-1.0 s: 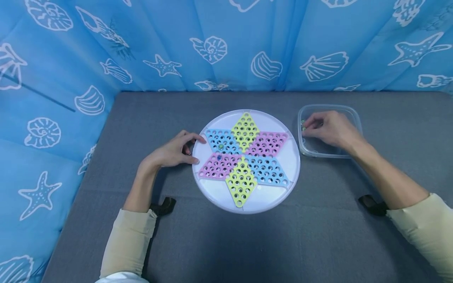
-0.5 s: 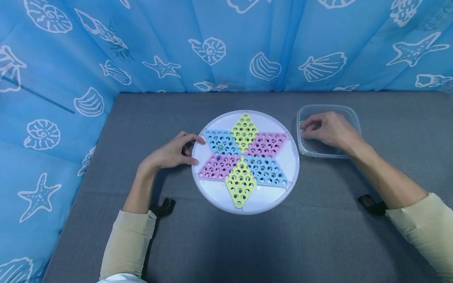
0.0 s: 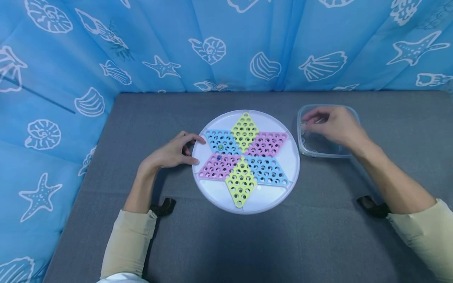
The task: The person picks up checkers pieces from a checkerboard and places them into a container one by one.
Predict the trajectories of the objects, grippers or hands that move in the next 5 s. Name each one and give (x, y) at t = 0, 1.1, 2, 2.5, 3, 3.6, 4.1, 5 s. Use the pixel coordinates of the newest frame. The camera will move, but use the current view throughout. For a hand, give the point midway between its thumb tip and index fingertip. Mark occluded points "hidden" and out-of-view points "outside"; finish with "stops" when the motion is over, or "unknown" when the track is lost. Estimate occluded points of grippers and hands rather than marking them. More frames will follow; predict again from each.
green glass marble: (221, 146) (221, 146) (221, 146) (221, 146) (221, 146) (221, 146) (221, 146) (229, 142)
right hand: (308, 124) (275, 128) (241, 142) (233, 143) (228, 145) (222, 148) (222, 148) (231, 144)

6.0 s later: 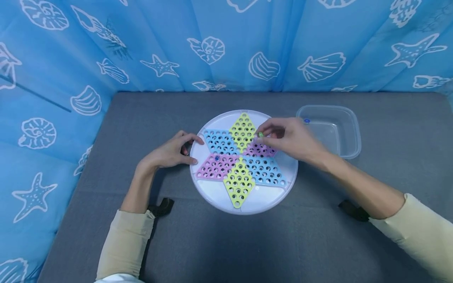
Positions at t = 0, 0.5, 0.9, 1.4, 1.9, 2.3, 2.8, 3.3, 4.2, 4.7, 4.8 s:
green glass marble: (260, 134) (282, 130) (303, 121) (312, 118) (307, 123) (303, 128) (302, 130) (300, 150) stops
right hand: (263, 138) (285, 133) (305, 123) (315, 119) (311, 125) (307, 128) (306, 130) (307, 126) (286, 123) (263, 134) (258, 136)

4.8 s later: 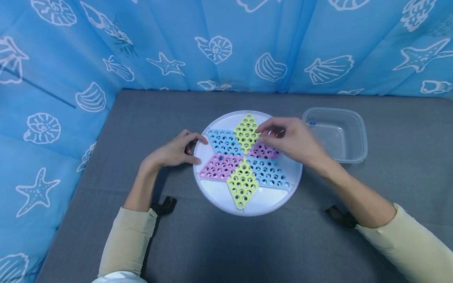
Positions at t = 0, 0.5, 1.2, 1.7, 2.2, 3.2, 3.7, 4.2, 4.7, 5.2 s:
blue glass marble: (221, 157) (221, 157) (221, 157) (221, 158) (222, 156) (252, 132) (292, 123) (313, 123) (316, 124) (312, 130)
right hand: (264, 137) (243, 147) (229, 156) (223, 159) (223, 158) (255, 135) (293, 126) (316, 125) (320, 126) (316, 134)

